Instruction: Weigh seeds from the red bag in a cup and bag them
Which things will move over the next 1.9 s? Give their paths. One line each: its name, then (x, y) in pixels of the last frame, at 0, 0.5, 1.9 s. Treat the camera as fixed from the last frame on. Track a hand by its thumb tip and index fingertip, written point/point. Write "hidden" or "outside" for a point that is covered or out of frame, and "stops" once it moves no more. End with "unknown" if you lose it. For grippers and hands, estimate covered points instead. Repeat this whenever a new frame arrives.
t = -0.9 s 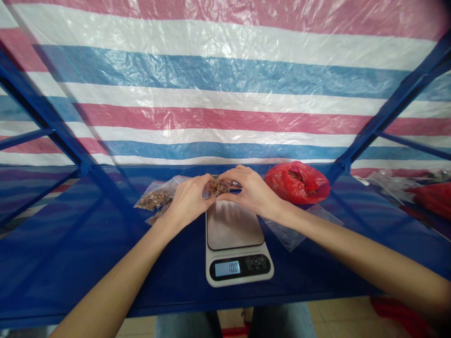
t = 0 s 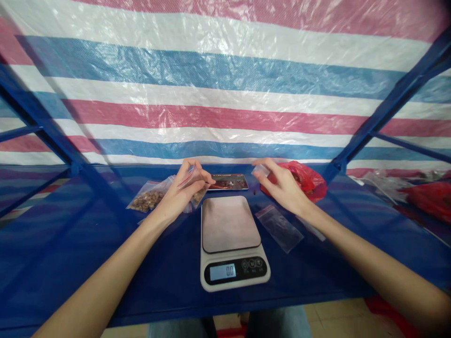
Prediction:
small clear plastic cup: (260, 173) (256, 195) hidden
small clear zip bag: (195, 190) (199, 190) (230, 190)
left hand: (208, 181)/(200, 171) (207, 170)/(198, 172) (231, 169)/(227, 181)
right hand: (256, 173)/(253, 169) (252, 193)/(261, 197) (241, 177)/(243, 185)

